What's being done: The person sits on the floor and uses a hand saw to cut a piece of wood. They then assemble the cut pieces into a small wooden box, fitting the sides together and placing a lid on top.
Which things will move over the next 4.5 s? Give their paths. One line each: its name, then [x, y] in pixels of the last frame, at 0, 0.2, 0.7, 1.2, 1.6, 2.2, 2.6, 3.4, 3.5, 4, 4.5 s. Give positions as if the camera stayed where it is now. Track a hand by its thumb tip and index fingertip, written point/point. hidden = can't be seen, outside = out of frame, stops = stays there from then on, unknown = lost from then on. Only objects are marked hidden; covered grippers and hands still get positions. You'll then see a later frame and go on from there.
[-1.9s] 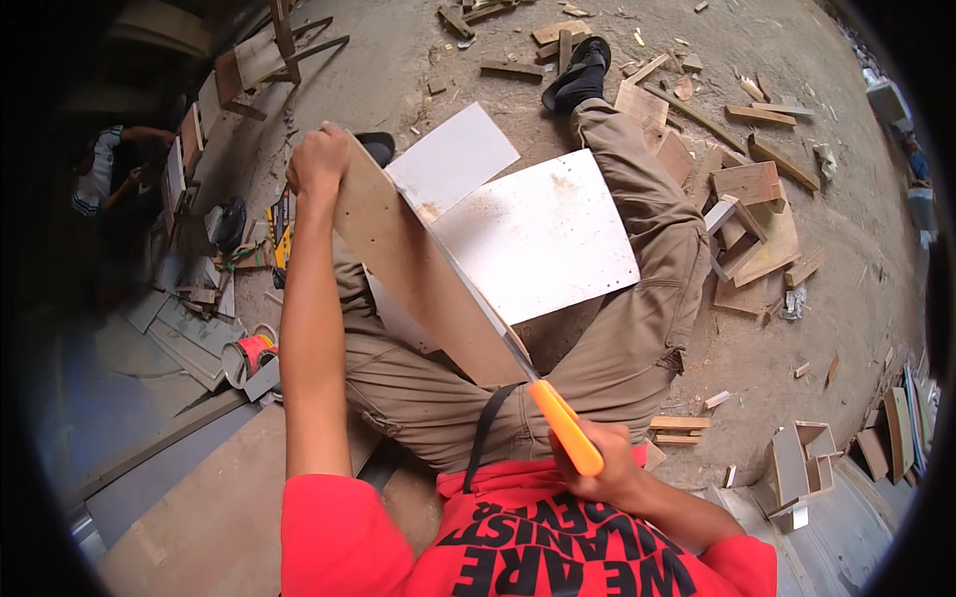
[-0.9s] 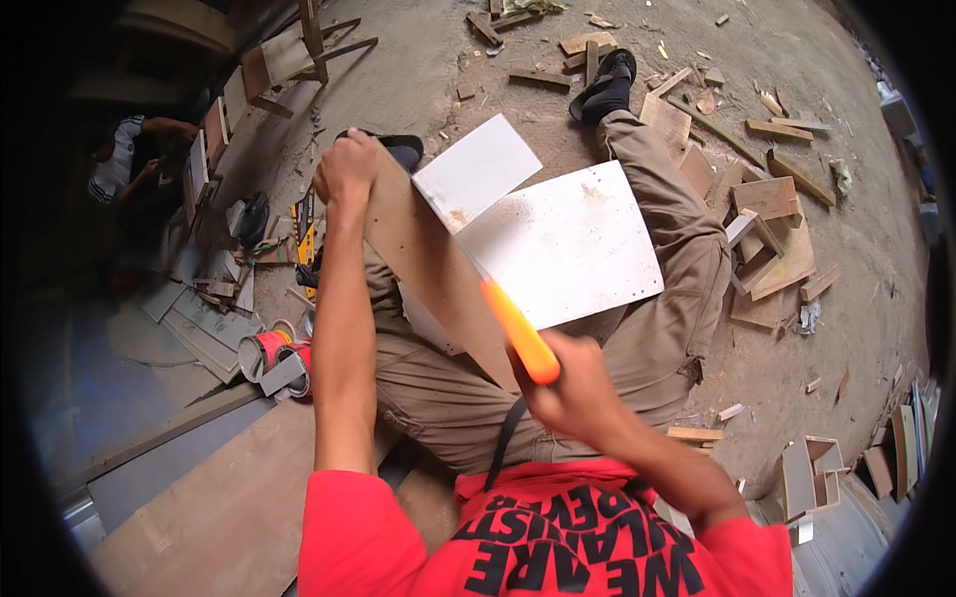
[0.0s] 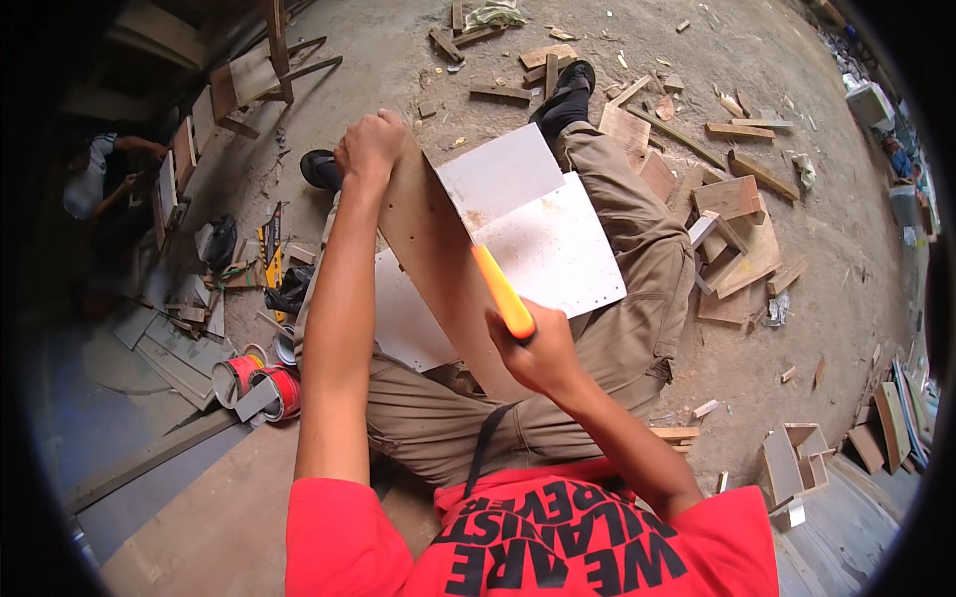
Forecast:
hand saw with orange handle and blue blade: [472, 242] [534, 347] [455, 159] [534, 275] [463, 177] [449, 151] [532, 287] [539, 336] [559, 356] [452, 193] [494, 242]
brown wooden board joined to a large white panel: [445, 269] [453, 267] [454, 269] [459, 271] [456, 269] [453, 271] [461, 270] [444, 272] [446, 271] [437, 289] [442, 277]
left hand: [386, 108]/[377, 133] [386, 108]/[379, 132] [396, 101]/[389, 123] [402, 103]/[390, 129] [404, 102]/[391, 128] [389, 101]/[379, 125] [415, 102]/[401, 127] [388, 110]/[375, 134] [391, 108]/[377, 132] [377, 113]/[365, 136] [384, 118]/[370, 140]
right hand: [494, 324]/[499, 318] [555, 447]/[565, 447] [462, 196]/[478, 220] [562, 364]/[576, 378] [478, 243]/[487, 254] [462, 190]/[471, 214] [549, 375]/[557, 378] [566, 440]/[578, 442] [588, 452]/[602, 459] [466, 255]/[477, 263] [517, 322]/[535, 337]

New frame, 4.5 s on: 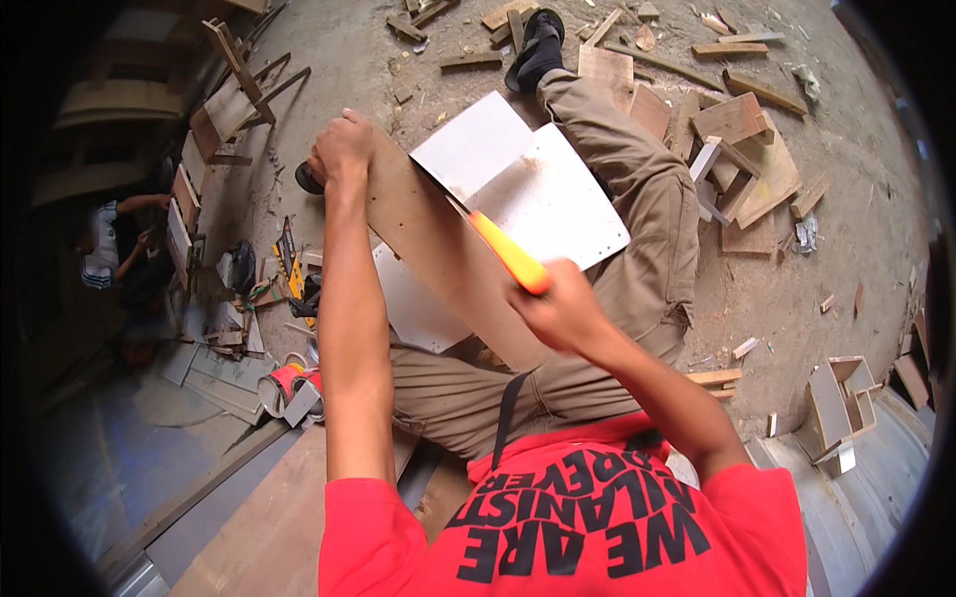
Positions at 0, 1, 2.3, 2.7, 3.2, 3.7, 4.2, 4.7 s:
hand saw with orange handle and blue blade: [469, 213] [404, 163] [530, 306] [428, 170] [492, 295] [487, 254] [426, 151] [546, 317]
brown wooden board joined to a large white panel: [445, 254] [448, 255] [461, 251] [459, 251] [453, 254] [460, 245] stops
left hand: [349, 118]/[345, 140] [344, 115]/[346, 137] [356, 107]/[354, 127] [356, 106]/[352, 124] [353, 110]/[349, 128] [357, 101]/[354, 117] [365, 101]/[364, 119] [359, 105]/[363, 122]
right hand: [507, 289]/[530, 301] [423, 201]/[440, 211] [564, 412]/[572, 412] [453, 223]/[475, 233] [525, 387]/[537, 388] [511, 339]/[537, 348] [432, 184]/[451, 200] [580, 423]/[592, 425]

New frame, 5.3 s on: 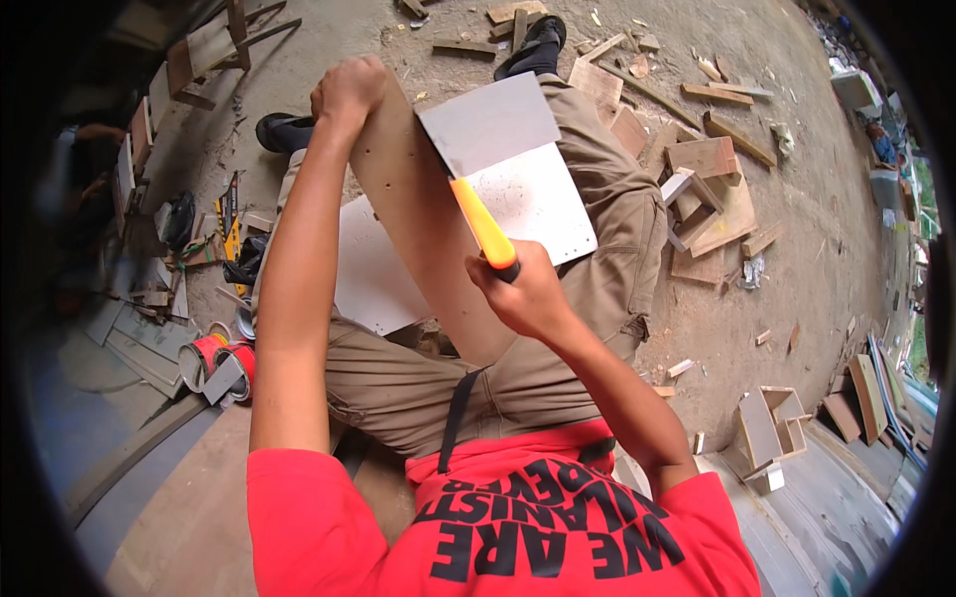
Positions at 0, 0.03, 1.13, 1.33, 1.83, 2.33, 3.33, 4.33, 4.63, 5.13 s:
hand saw with orange handle and blue blade: [454, 182] [462, 185] [520, 305] [519, 278] [482, 260] [433, 119] [434, 140] [499, 253] stops
right hand: [468, 262]/[486, 277] [471, 273]/[484, 285] [540, 413]/[559, 421] [531, 368]/[545, 377] [502, 355]/[512, 355] [438, 163]/[455, 189] [445, 221]/[450, 225] [517, 340]/[536, 347] [520, 317]/[537, 332] [523, 343]/[541, 352]

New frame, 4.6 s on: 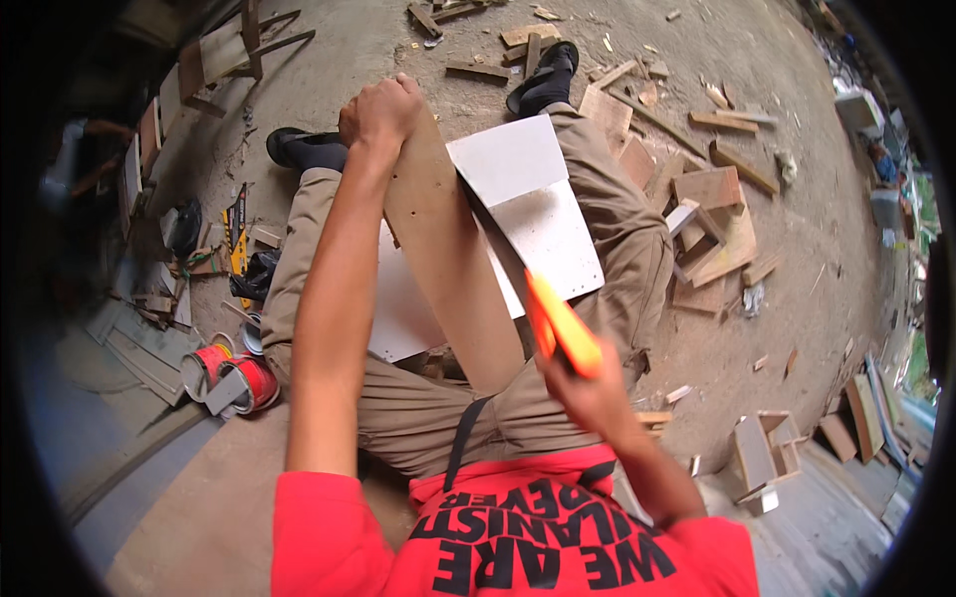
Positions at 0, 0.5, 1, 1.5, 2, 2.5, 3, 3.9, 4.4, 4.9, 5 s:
hand saw with orange handle and blue blade: [521, 275] [509, 276] [458, 162] [520, 322] [475, 267] [439, 166] [531, 346] [524, 331] [495, 291] [441, 173] [444, 185]
brown wooden board joined to a large white panel: [453, 251] [446, 246] [440, 250] [434, 253] [426, 251] [427, 256] [435, 252] stops
left hand: [401, 77]/[392, 99] [395, 72]/[384, 96] [400, 70]/[383, 92] [387, 81]/[373, 103] [375, 86]/[364, 106] [381, 84]/[367, 104] [387, 80]/[374, 101] [385, 84]/[375, 101] stops
right hand: [531, 347]/[545, 362] [532, 373]/[548, 381] [484, 218]/[493, 241] [556, 409]/[564, 413] [502, 351]/[517, 357] [466, 229]/[476, 244] [556, 440]/[566, 442] [545, 413]/[555, 416] [517, 378]/[524, 376] [453, 231]/[469, 246] [459, 262]/[476, 274]

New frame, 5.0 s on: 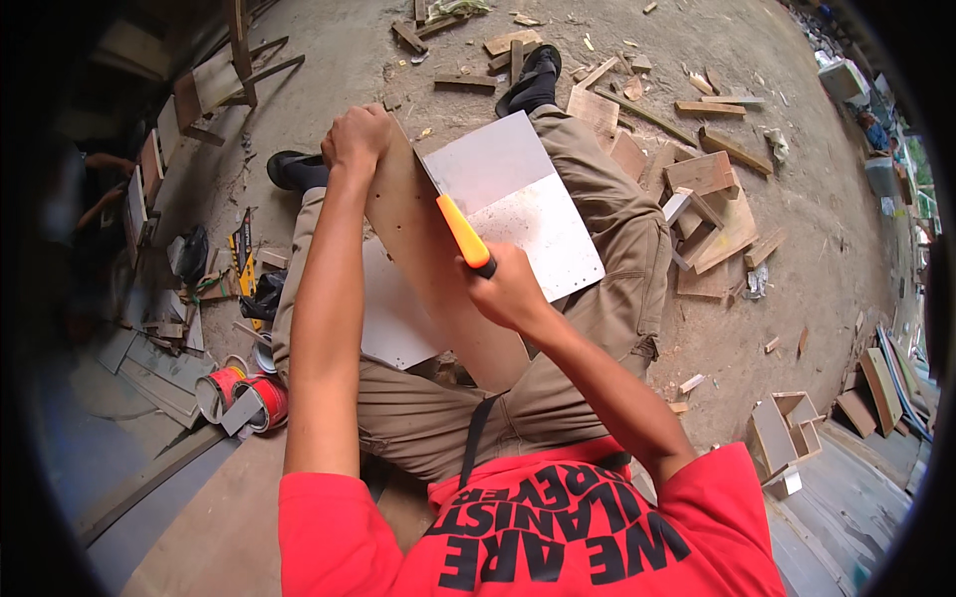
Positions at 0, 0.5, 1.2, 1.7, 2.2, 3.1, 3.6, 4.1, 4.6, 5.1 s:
hand saw with orange handle and blue blade: [441, 197] [490, 236] [495, 272] [530, 214] [485, 189] [512, 207] stops
brown wooden board joined to a large white panel: [439, 260] [446, 266] [437, 265] [422, 271] [404, 262] [389, 246] [388, 262] [403, 267] stops
small white rectangular wood piece: [488, 161] [488, 161] [488, 161] [488, 161] [488, 161] [400, 136] [398, 151] [387, 280] [416, 287] [428, 285]
left hand: [370, 105]/[361, 124] [375, 96]/[365, 116] [366, 101]/[358, 121] [340, 142]/[331, 145] [342, 201]/[309, 182] [351, 232]/[351, 216] [337, 229]/[304, 222] [357, 282]/[352, 266] [360, 299]/[366, 296] [380, 299]/[377, 288]
right hand: [460, 266]/[477, 277] [500, 299]/[509, 305] [505, 329]/[517, 336] [529, 299]/[539, 294] [488, 267]/[500, 251] [400, 166]/[427, 129] [489, 110]/[410, 146] [445, 263]/[440, 227] [470, 243]/[457, 225] [488, 226]/[480, 221]

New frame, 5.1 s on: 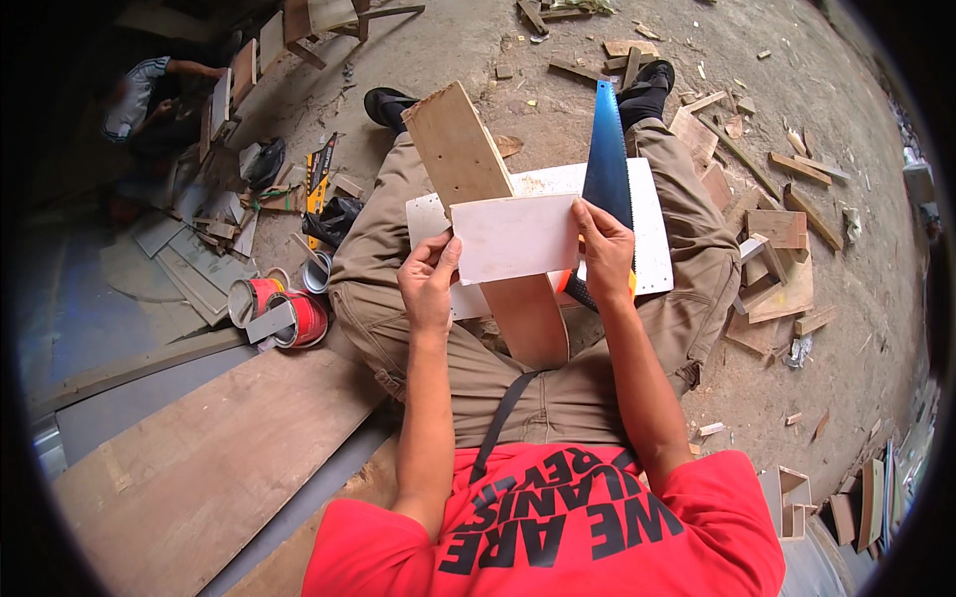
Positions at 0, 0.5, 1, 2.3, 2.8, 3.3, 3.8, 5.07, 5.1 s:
small white rectangular wood piece: [515, 239] [536, 246] [499, 258] [489, 278] [499, 286] [512, 269] [528, 266] [485, 236] [486, 237]
left hand: [457, 244]/[456, 233] [478, 251]/[479, 233] [438, 243]/[450, 232] [472, 240]/[465, 220] [484, 242]/[485, 232] [505, 260]/[488, 241] [520, 270]/[505, 246] [429, 236]/[441, 224] [429, 236]/[442, 224]
right hand: [580, 207]/[572, 201] [602, 203]/[595, 206] [566, 219]/[554, 217] [540, 244]/[537, 222] [548, 241]/[547, 229] [558, 227]/[557, 217] [578, 213]/[561, 215] [544, 237]/[541, 217] [547, 234]/[541, 218]

